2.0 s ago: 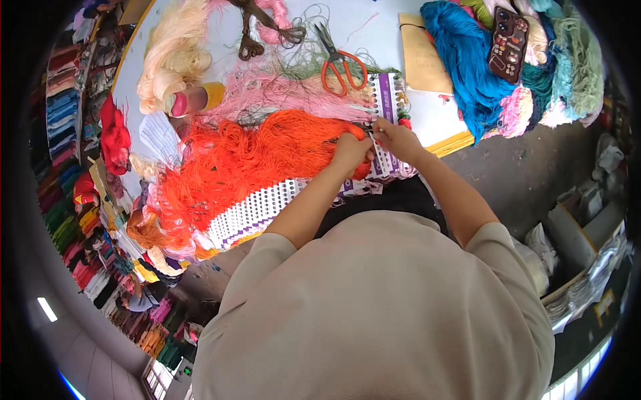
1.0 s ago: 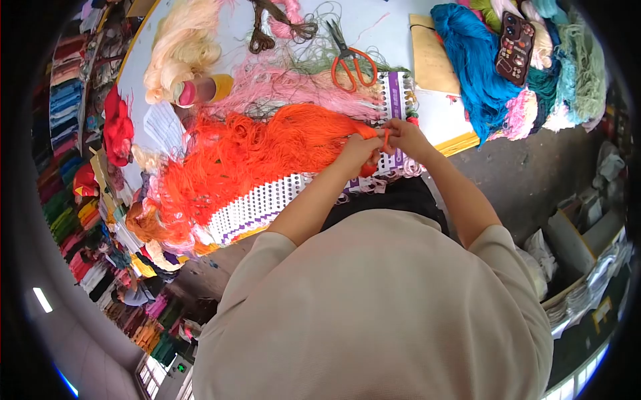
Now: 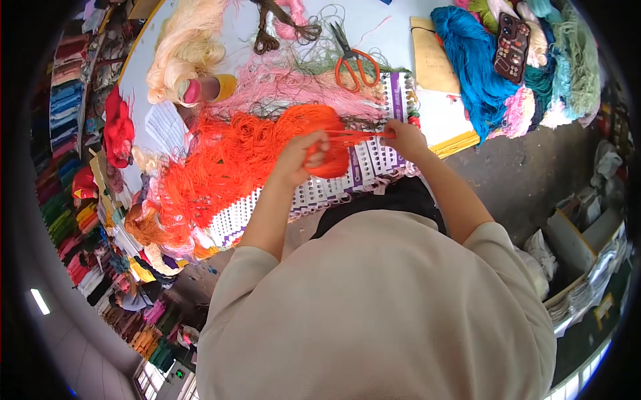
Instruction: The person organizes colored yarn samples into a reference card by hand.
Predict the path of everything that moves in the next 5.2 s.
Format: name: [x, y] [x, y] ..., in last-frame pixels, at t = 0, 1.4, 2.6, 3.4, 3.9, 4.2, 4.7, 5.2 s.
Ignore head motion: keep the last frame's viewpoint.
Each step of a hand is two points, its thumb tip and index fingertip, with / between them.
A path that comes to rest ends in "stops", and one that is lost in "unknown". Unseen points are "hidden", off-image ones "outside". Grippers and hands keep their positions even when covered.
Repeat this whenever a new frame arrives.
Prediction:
bright orange yarn skein: [316, 135] [256, 203] [247, 193] [233, 159] [273, 156] [317, 132] [336, 129] [337, 125]
left hand: [319, 134]/[322, 141] [253, 193]/[273, 177] [244, 185]/[260, 169] [203, 151]/[210, 141] [271, 138]/[281, 134] [378, 133]/[380, 137] [390, 132]/[392, 136] [368, 127]/[369, 130]
right hand: [384, 144]/[389, 135] [284, 197]/[284, 194] [270, 184]/[269, 180] [514, 128]/[500, 120] [485, 125]/[483, 122] [395, 128]/[396, 126] stops

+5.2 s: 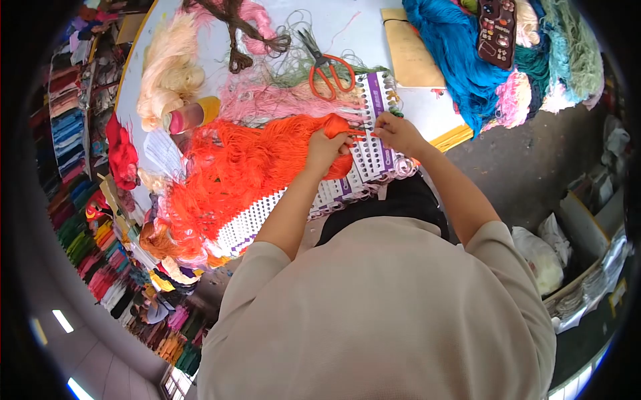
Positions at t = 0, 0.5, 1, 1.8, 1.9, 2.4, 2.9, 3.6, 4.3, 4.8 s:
bright orange yarn skein: [316, 138] [315, 139] [317, 139] [298, 148] [274, 160] [188, 232] [227, 292] [250, 338] [283, 328] [238, 298]
left hand: [347, 136]/[349, 138] [358, 133]/[354, 139] [353, 131]/[354, 135] [302, 145]/[309, 151] [252, 154]/[261, 160] [183, 235]/[198, 233] [215, 278]/[254, 289] [276, 354]/[239, 370] [301, 329]/[312, 309] [246, 270]/[245, 258]
right hand: [376, 132]/[380, 131] [376, 131]/[379, 131] [375, 135]/[380, 132] [374, 127]/[378, 131] [375, 127]/[379, 130] [356, 148]/[364, 139] [248, 262]/[237, 257] [299, 279]/[284, 265] [297, 307]/[282, 297] [241, 289]/[219, 270]

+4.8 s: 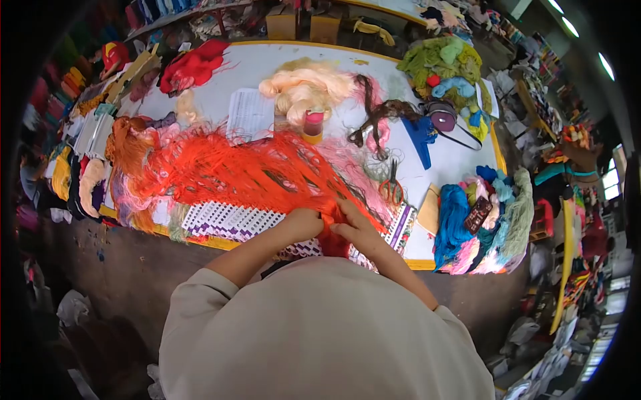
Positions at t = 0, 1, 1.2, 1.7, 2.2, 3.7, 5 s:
bright orange yarn skein: [329, 228] [302, 203] [295, 201] [320, 160] [414, 62] [379, 112] [379, 112]
copper brown yarn skein: hidden [129, 143] [129, 143] [129, 143] [129, 143] [129, 143] [147, 170]
left hand: [327, 224]/[331, 217] [271, 212]/[256, 208] [265, 206]/[251, 199] [285, 159]/[283, 152] [287, 192]/[266, 174] [228, 177]/[229, 180] [134, 168]/[139, 164]
right hand: [335, 225]/[332, 199] [340, 194]/[341, 190] [333, 196]/[329, 186] [337, 153]/[336, 139] [424, 47]/[431, 44] [376, 204]/[382, 189] [152, 175]/[149, 161]

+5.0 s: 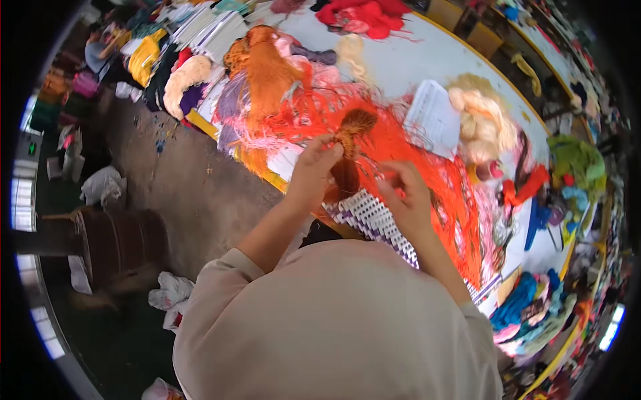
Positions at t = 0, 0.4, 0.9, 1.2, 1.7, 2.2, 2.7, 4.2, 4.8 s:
copper brown yarn skein: [349, 152] [402, 203] [393, 198] [387, 191] [391, 192] [394, 197] [415, 189] [391, 194] [397, 196]
left hand: [339, 146]/[342, 139] [394, 192]/[395, 192] [401, 199]/[399, 184] [389, 185]/[391, 176] [391, 186]/[394, 179] [395, 197]/[394, 192] [419, 193]/[422, 175] [399, 192]/[399, 188] [410, 204]/[409, 195]
right hand: [380, 184]/[384, 163] [412, 212]/[421, 192] [402, 211]/[410, 194] [397, 198]/[400, 185] [402, 197]/[406, 183] [406, 208]/[409, 198] [427, 198]/[432, 190] [411, 201]/[411, 190] [414, 210]/[413, 200]

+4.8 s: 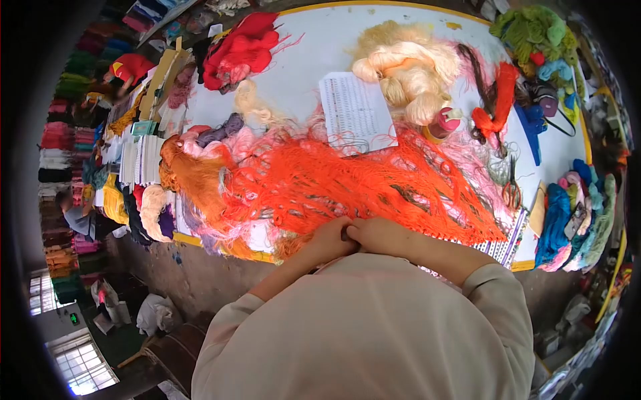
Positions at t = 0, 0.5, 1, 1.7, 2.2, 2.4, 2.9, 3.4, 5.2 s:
copper brown yarn skein: [347, 235] [353, 261] [349, 264] [348, 285] [366, 298] [366, 298] [364, 302] [340, 303] [169, 244]
left hand: [356, 243]/[354, 231] [356, 253]/[359, 248] [335, 265]/[339, 255] [340, 277]/[340, 270] [352, 292]/[357, 284] [356, 285]/[356, 277] [350, 301]/[352, 288] [322, 304]/[325, 290] [138, 243]/[142, 223]
right hand: [361, 248]/[357, 237] [362, 265]/[360, 253] [374, 280]/[372, 272] [359, 288]/[361, 281] [385, 297]/[390, 287] [380, 297]/[377, 287] [386, 298]/[383, 289] [360, 282]/[348, 270] [344, 210]/[346, 212]

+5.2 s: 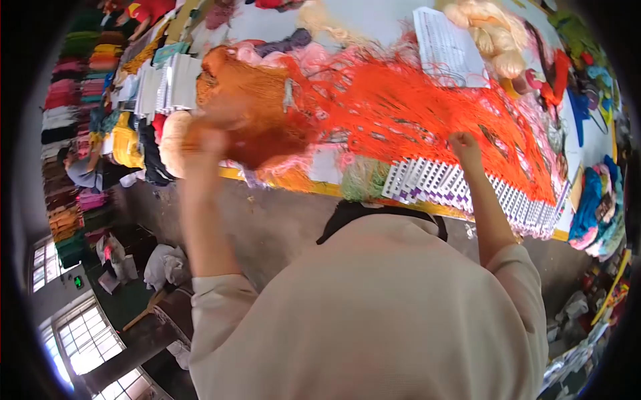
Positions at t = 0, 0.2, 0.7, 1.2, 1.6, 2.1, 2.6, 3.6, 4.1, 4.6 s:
copper brown yarn skein: [250, 138] [291, 153] [251, 174] [251, 145] [332, 156] [341, 153] [342, 154] [316, 156] [341, 148] [374, 141]
left hand: [194, 132]/[199, 107] [256, 134]/[324, 111] [271, 166]/[299, 160] [204, 123]/[214, 114] [390, 173]/[389, 177] [394, 166]/[394, 171] [401, 173]/[404, 174] [320, 141]/[350, 141] [356, 143]/[375, 141] [393, 137]/[408, 137]
right hand: [450, 136]/[449, 139] [382, 150]/[380, 142] [301, 184]/[301, 181] [564, 278]/[561, 277] [411, 166]/[412, 165] [403, 164]/[407, 164] [400, 170]/[402, 166] [334, 161]/[335, 157] [371, 154]/[370, 151] [402, 147]/[398, 140]

